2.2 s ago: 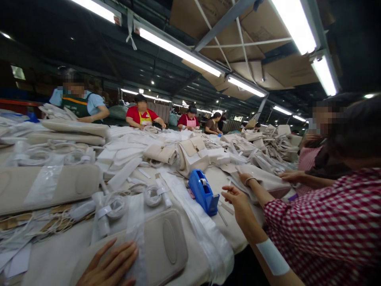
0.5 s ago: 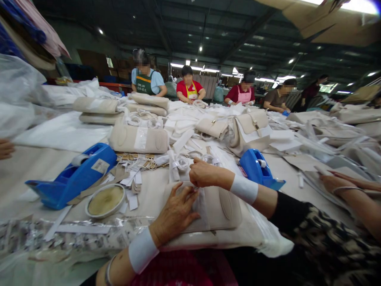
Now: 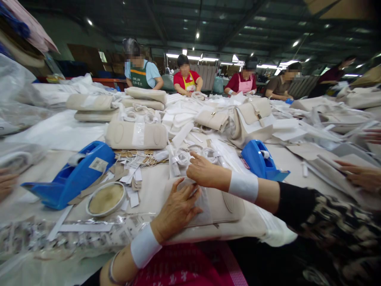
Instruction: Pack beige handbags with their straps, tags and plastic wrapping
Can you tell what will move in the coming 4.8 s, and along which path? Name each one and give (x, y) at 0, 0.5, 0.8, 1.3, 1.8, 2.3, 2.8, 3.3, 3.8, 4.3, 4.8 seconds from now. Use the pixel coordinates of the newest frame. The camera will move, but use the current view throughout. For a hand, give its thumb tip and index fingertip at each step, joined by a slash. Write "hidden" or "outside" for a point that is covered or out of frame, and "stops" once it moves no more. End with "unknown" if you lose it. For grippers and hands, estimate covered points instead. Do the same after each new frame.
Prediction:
piece of clear tape: hidden hidden hidden (277, 160) (293, 169) (287, 188) (194, 166) (186, 165) (186, 163) hidden hidden
right hand: (193, 176)/(193, 178) (197, 163)/(196, 157) (255, 143)/(250, 142) (278, 160)/(276, 160) (300, 171)/(296, 167) (291, 183)/(293, 189) (200, 178)/(201, 182) (191, 176)/(194, 178) (190, 175)/(192, 176) (204, 154)/(204, 146) (223, 167)/(223, 164)

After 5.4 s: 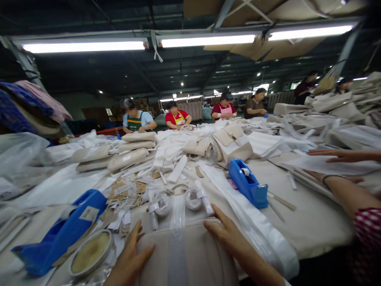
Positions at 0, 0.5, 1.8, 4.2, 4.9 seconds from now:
beige handbag with wrapped straps: (183, 256) (210, 237) (208, 235) (179, 231) (177, 218)
left hand: (148, 237)/(143, 216) (215, 199)/(224, 201) (222, 233)/(224, 210) (212, 223)/(207, 222) (215, 215)/(214, 213)
right hand: (206, 222)/(207, 206) (238, 264)/(228, 235) (221, 248)/(224, 246) unknown

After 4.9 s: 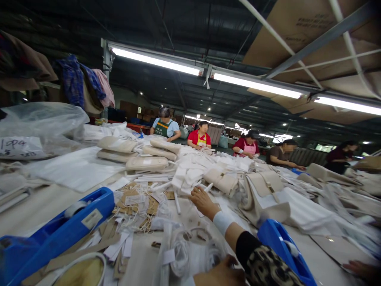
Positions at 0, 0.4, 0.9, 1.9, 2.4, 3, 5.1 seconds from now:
beige handbag with wrapped straps: (190, 278) outside outside outside outside outside outside
white foam sheet: hidden (265, 268) outside outside outside outside hidden
left hand: outside outside outside outside outside outside (214, 215)/(231, 209)
right hand: (194, 198)/(191, 201) (249, 224)/(250, 204) outside/(273, 269) outside/(254, 277) outside outside outside

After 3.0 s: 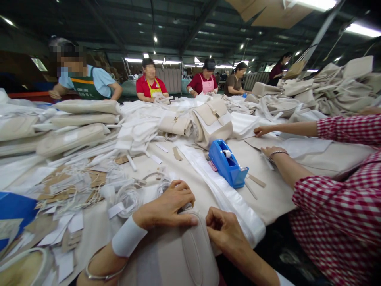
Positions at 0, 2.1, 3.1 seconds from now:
beige handbag with wrapped straps: (170, 256) (130, 261) outside
left hand: (203, 226)/(195, 213) (128, 165)/(149, 151) outside
right hand: (206, 231)/(210, 233) (96, 244)/(76, 262) (80, 279)/(100, 276)

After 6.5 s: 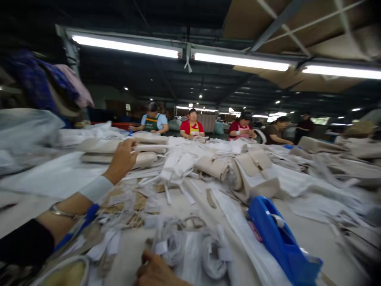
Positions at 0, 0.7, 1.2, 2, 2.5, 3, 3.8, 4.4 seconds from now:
beige handbag with wrapped straps: (188, 278) outside outside outside outside outside outside outside
left hand: (136, 150)/(136, 143) outside outside outside outside/(123, 276) outside/(150, 260) outside outside

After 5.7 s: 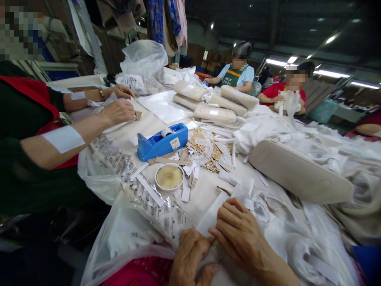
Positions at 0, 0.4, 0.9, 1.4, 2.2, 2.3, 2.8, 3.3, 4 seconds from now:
beige handbag with wrapped straps: (238, 270) (230, 269) (227, 275) (224, 274) (227, 268) (227, 266) (235, 257) (234, 256) (250, 276)
white foam sheet: (210, 218) (206, 220) (207, 219) (206, 221) (216, 211) (218, 208) (224, 200) (224, 201) hidden
left hand: (215, 266)/(216, 242) (213, 270)/(212, 247) (207, 272)/(207, 248) (190, 247)/(204, 240) (197, 257)/(202, 266) (191, 256)/(203, 253) (213, 228)/(224, 207) (215, 232)/(225, 228) (224, 241)/(217, 208)
right hand: (212, 226)/(223, 239) (207, 231)/(214, 244) (206, 228)/(212, 240) (207, 227)/(211, 239) (209, 228)/(211, 241) (208, 227)/(211, 241) (210, 228)/(208, 235) (208, 227)/(209, 237) (298, 207)/(291, 200)

